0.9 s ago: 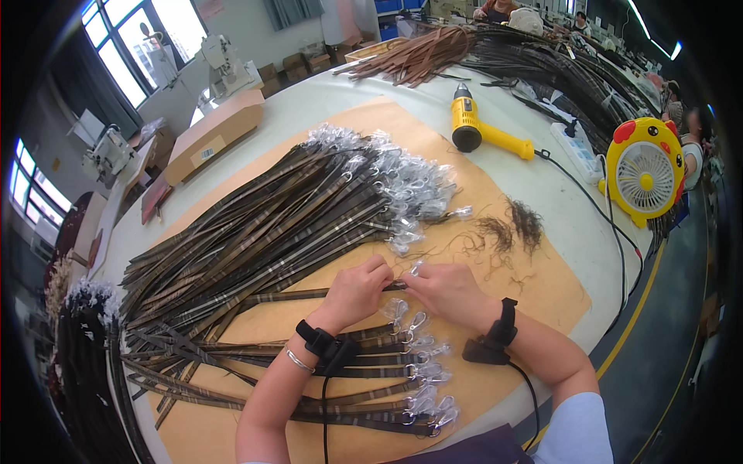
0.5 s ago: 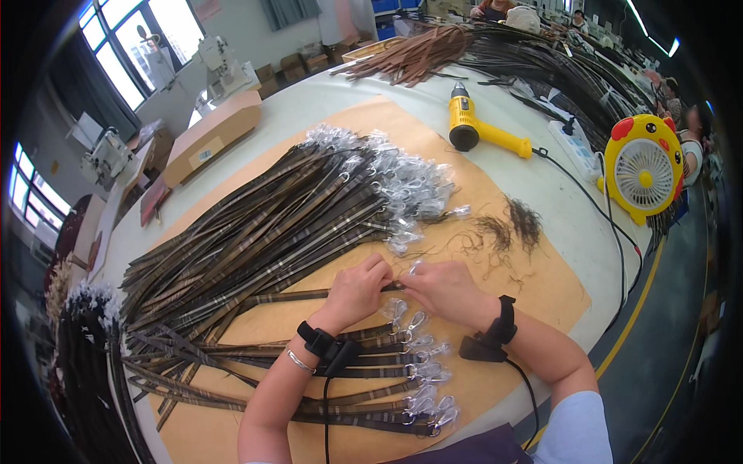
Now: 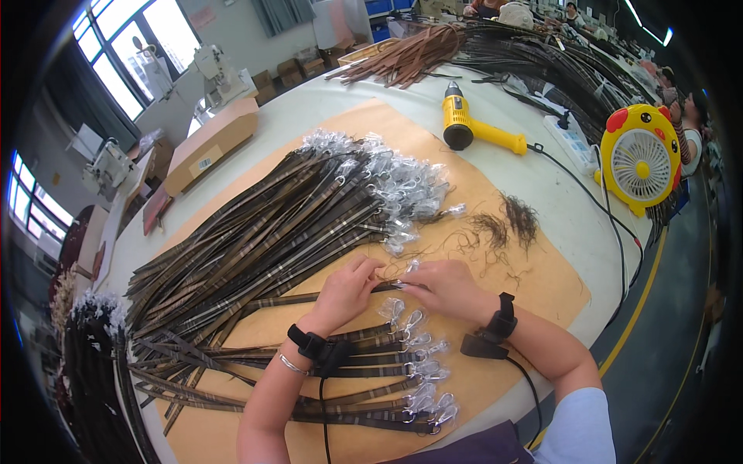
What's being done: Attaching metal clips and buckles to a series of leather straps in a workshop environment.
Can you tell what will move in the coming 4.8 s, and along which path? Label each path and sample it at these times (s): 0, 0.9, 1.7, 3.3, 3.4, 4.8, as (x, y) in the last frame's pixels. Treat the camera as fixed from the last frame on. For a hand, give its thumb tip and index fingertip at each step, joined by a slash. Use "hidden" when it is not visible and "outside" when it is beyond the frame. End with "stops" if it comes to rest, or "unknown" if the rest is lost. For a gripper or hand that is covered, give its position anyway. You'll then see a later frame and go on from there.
small metal thread snips: (396, 283) (392, 287) (411, 273) (398, 285) (398, 284) (391, 286)
left hand: (376, 279)/(378, 273) (379, 284)/(381, 281) (370, 299)/(365, 290) (385, 283)/(382, 281) (384, 283)/(381, 281) (379, 281)/(375, 279)
right hand: (405, 290)/(403, 282) (400, 297)/(401, 289) (406, 283)/(413, 270) (408, 292)/(407, 282) (408, 292)/(406, 282) (398, 293)/(406, 288)

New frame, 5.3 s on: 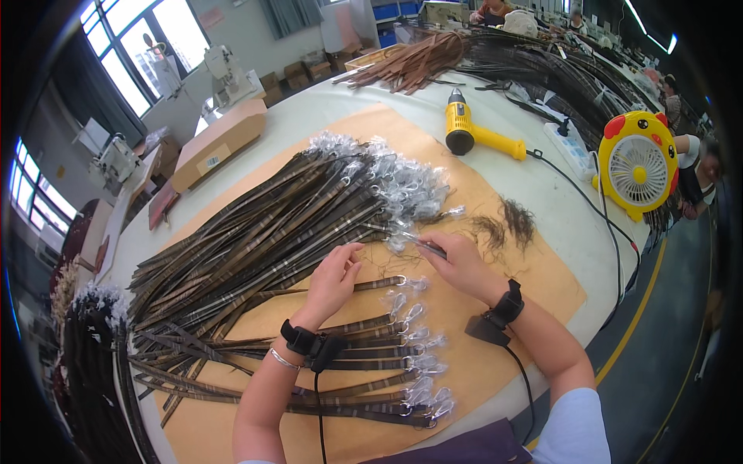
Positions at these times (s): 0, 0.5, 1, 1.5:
small metal thread snips: (430, 247) (465, 234) (441, 245) (413, 258)
left hand: (361, 267)/(362, 251) (356, 304)/(356, 299) (358, 303)/(360, 298) (390, 277)/(389, 272)
right hand: (417, 255)/(416, 250) (461, 244)/(467, 243) (403, 278)/(408, 272) (401, 268)/(406, 263)

